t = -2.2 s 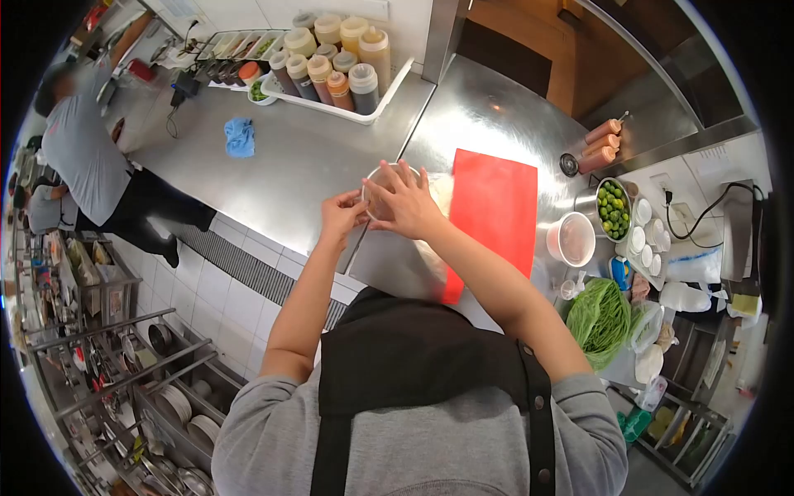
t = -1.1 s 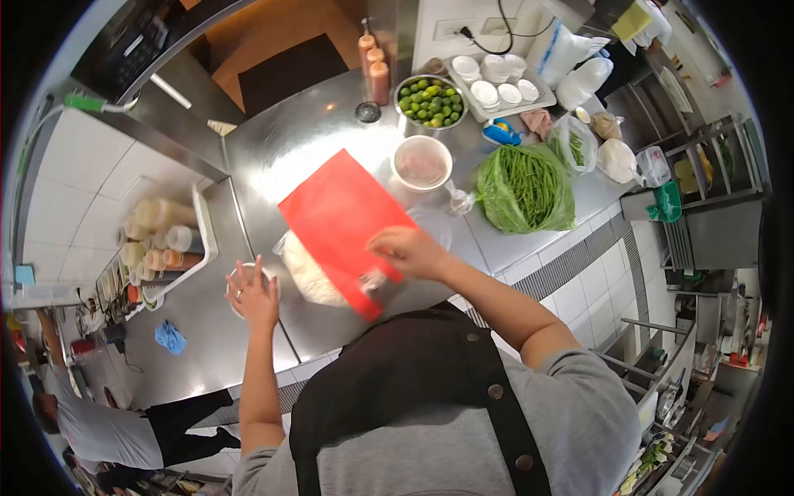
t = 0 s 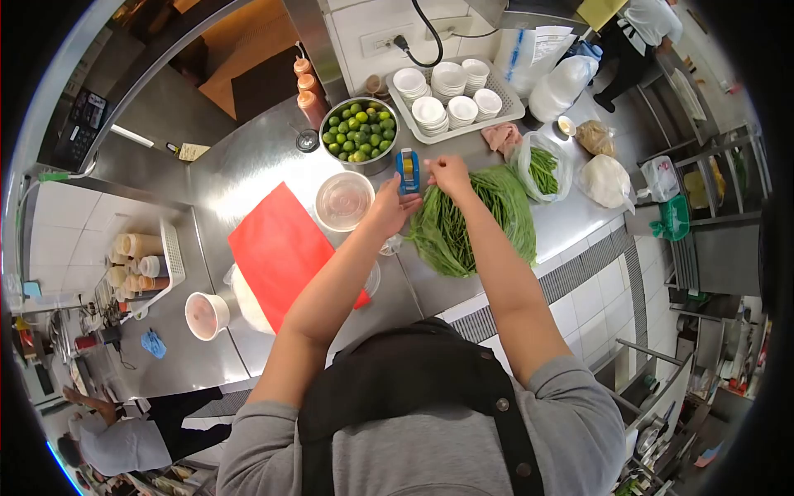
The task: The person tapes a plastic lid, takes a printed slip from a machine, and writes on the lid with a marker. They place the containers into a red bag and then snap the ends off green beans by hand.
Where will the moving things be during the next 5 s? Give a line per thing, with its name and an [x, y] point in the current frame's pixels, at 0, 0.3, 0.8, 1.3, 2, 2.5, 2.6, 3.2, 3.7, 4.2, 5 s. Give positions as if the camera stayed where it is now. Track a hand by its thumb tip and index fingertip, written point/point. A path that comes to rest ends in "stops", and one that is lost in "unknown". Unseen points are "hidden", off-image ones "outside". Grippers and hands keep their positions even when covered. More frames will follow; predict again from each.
strip of clear tape: hidden hidden [432, 265] [452, 243] [194, 324] [214, 309] [212, 310] [202, 316] [202, 318] hidden hidden
left hand: [394, 173]/[404, 182] [391, 169]/[410, 183] [412, 173]/[411, 180] [407, 191]/[405, 185] [170, 333]/[163, 333] [203, 321]/[196, 320] [201, 320]/[193, 318] [185, 324]/[192, 315] [190, 327]/[198, 317] [190, 321]/[196, 319] [414, 191]/[409, 183]
right hand: [419, 163]/[429, 172] [406, 176]/[411, 183] [450, 329]/[456, 324] [478, 304]/[484, 303] [225, 308]/[244, 298] [227, 303]/[233, 286] [229, 299]/[232, 288] [209, 317]/[219, 306] [207, 312]/[215, 306] [325, 225]/[338, 191] [411, 171]/[419, 177]

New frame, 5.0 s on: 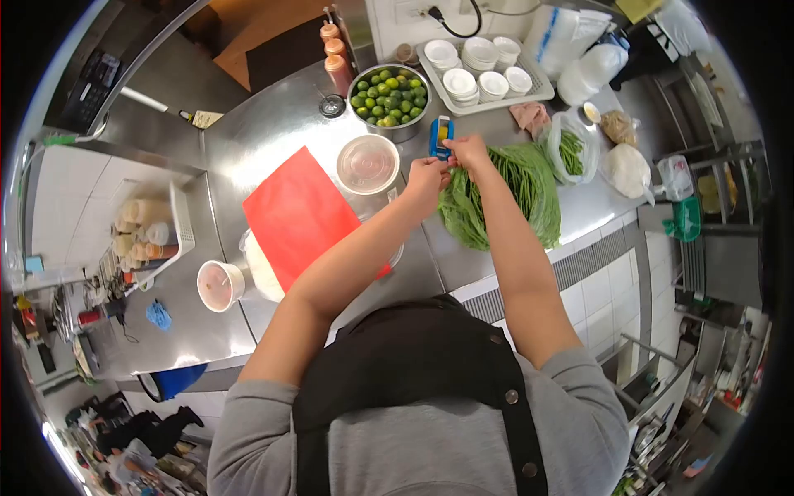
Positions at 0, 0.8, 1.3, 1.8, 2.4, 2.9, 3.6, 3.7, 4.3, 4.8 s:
blue tape dispenser: [442, 136] [436, 138] [437, 136] [449, 134] [449, 143] [444, 155] [441, 159] [441, 159] [434, 171] [434, 171]
strip of clear tape: hidden [460, 228] [478, 219] [480, 209] [483, 210] [475, 226] [449, 244] [449, 244] [441, 190] [361, 163]
left hand: [445, 159]/[439, 152] [432, 141]/[443, 153] [451, 158]/[444, 156] [439, 152]/[434, 147] [436, 173]/[432, 170] [437, 183]/[435, 181] [427, 184]/[426, 183] [422, 184]/[422, 184] [366, 126]/[364, 116] [317, 151]/[305, 150]
right hand: [441, 141]/[448, 147] [462, 285]/[471, 289] [512, 261]/[524, 274] [505, 254]/[520, 266] [516, 253]/[533, 263] [510, 272]/[527, 276] [468, 308]/[476, 300] [468, 307]/[477, 297] [499, 250]/[509, 251] [409, 172]/[421, 169]

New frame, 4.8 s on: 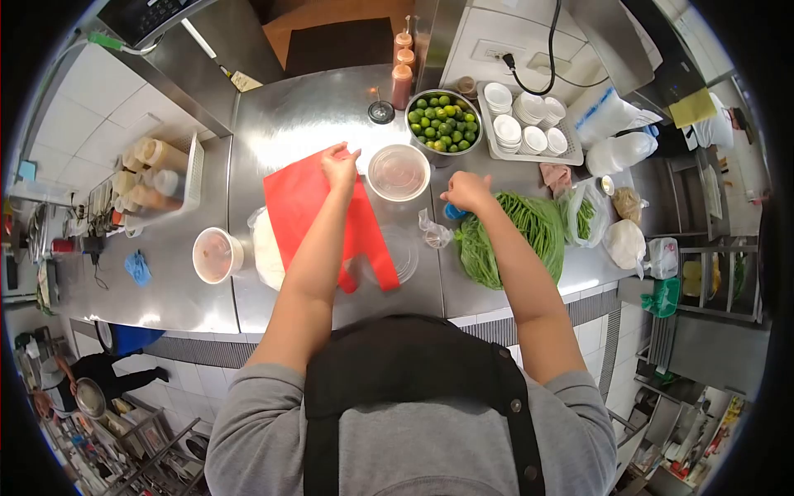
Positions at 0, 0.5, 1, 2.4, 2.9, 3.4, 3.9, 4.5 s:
white paper slip with lettering: hidden hidden hidden [681, 43] [734, 186] [710, 216] [722, 205] [726, 217]
left hand: [358, 151]/[346, 146] [366, 160]/[363, 150] [370, 168]/[380, 163] [452, 132]/[437, 98] [618, 33]/[662, 47] [604, 21]/[613, 33] [613, 39]/[619, 41] [644, 97]/[650, 100]
right hand: [442, 198]/[454, 199] [445, 179]/[447, 180] [419, 177]/[422, 184] [686, 65]/[688, 72] [726, 207]/[727, 207] [699, 243]/[703, 244] [713, 237]/[716, 238] [717, 245]/[719, 246]

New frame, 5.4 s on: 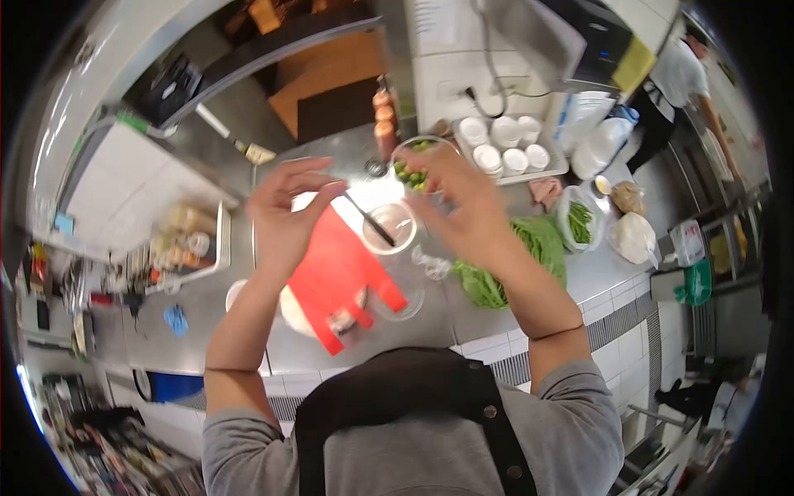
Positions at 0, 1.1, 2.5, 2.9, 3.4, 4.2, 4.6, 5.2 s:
white food tub with clear lid: [237, 295] [237, 295] [237, 295] [237, 295] [237, 295] [237, 295] [250, 305] [247, 311]
black marker: [371, 221] [390, 215] [398, 217] [401, 214] [403, 214] [351, 258] [254, 299] [250, 296]
left hand: [337, 189]/[325, 161] [368, 230]/[363, 250] [371, 235]/[374, 263] [371, 237]/[375, 264] [371, 236]/[374, 264] [214, 313]/[220, 324] [246, 318]/[258, 327] [250, 322]/[262, 337]
right hand: [410, 196]/[412, 156] [372, 200]/[373, 210] [380, 215]/[391, 220] [381, 212]/[392, 219] [384, 210]/[395, 217] [326, 248]/[335, 254] [237, 299]/[240, 300] [240, 305]/[249, 303]

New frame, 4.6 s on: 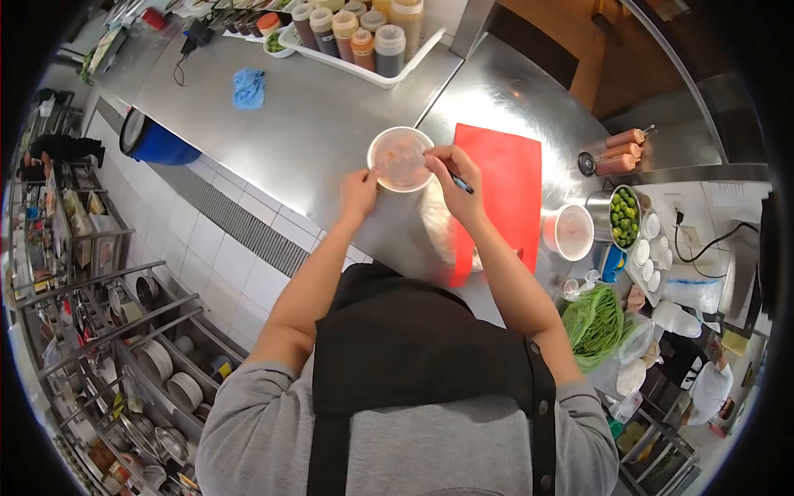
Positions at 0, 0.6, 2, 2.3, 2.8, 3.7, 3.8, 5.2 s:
black marker: [457, 181] [423, 158] [434, 152] [429, 154] [430, 156] [431, 153] [434, 152] [506, 199]
left hand: [378, 166]/[376, 184] [386, 177]/[378, 202] [386, 178]/[381, 202] [386, 180]/[381, 203] [386, 181]/[381, 201] [385, 178]/[381, 202] [385, 178]/[380, 202] [407, 211]/[412, 175]
right hand: [430, 159]/[431, 162] [396, 152]/[412, 162] [406, 146]/[424, 156] [408, 149]/[425, 158] [412, 149]/[426, 157] [416, 147]/[429, 155] [417, 146]/[428, 154] [476, 160]/[480, 180]

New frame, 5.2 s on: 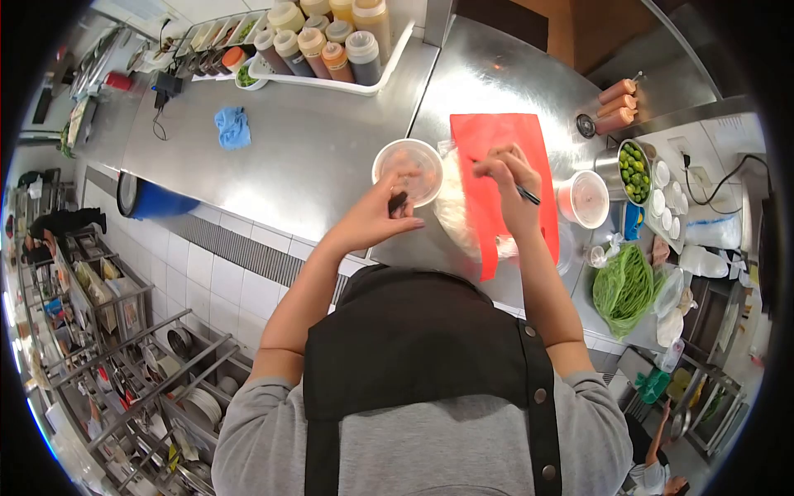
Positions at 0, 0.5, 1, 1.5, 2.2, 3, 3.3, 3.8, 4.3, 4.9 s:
black marker: [521, 191] [550, 260] [663, 307] [756, 283] hidden hidden hidden hidden hidden hidden
left hand: [423, 223]/[420, 184] [523, 252]/[536, 225] [561, 289]/[586, 256] [465, 285]/[488, 265] [481, 255]/[474, 232] [489, 252]/[466, 229] [518, 192]/[498, 172] [523, 240]/[526, 247] [508, 242]/[507, 239] [489, 202]/[472, 203]
right hand: [482, 157]/[491, 176] [546, 232]/[558, 260] [663, 292]/[665, 293] [754, 288]/[757, 284] [569, 255]/[571, 241] [531, 239]/[532, 239] [557, 231]/[558, 227] [535, 248]/[538, 245] [580, 211]/[596, 210] [631, 180]/[634, 193]

